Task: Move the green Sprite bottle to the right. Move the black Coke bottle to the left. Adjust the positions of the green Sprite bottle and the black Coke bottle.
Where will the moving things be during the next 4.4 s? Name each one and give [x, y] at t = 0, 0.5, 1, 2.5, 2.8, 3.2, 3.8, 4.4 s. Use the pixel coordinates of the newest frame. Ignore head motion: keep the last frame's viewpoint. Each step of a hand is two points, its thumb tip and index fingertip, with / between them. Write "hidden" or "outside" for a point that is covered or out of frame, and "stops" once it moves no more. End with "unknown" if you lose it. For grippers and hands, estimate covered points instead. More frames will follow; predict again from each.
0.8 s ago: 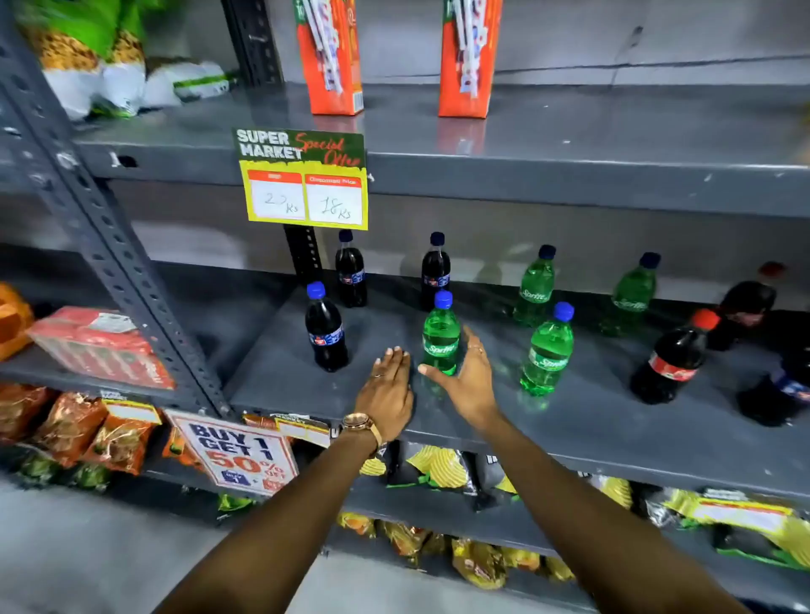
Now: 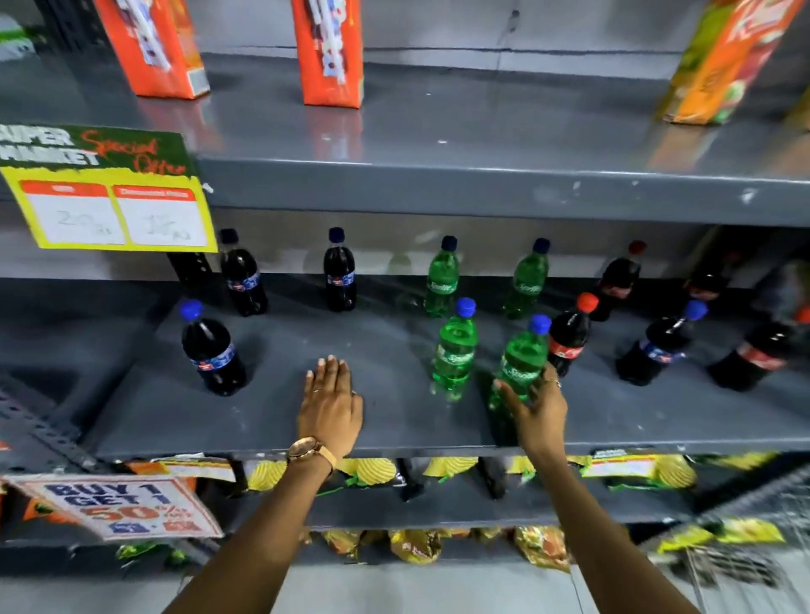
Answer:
green Sprite bottle: [521, 362] [516, 347] [516, 347] [516, 347] [516, 347] [516, 347] [524, 345] [569, 343]
dark Pepsi bottle with blue cap: [659, 347] [659, 347] [665, 344] [346, 343] stops
black Coke bottle with red cap: [567, 337] [567, 337] [567, 337] [567, 337] [567, 337] [567, 337] [596, 352] [668, 344]
left hand: [353, 392]/[340, 363] [359, 388]/[344, 358] [368, 390]/[347, 357] [316, 388]/[304, 358] [318, 388]/[304, 359] [423, 444]/[416, 419] [541, 379]/[499, 361] [587, 376]/[552, 364]
right hand: [498, 385]/[526, 361] [548, 372]/[556, 377] [630, 361]/[657, 362] [325, 382]/[354, 346] [322, 390]/[354, 345] [509, 387]/[536, 389] [574, 387]/[592, 365] [644, 373]/[661, 354]

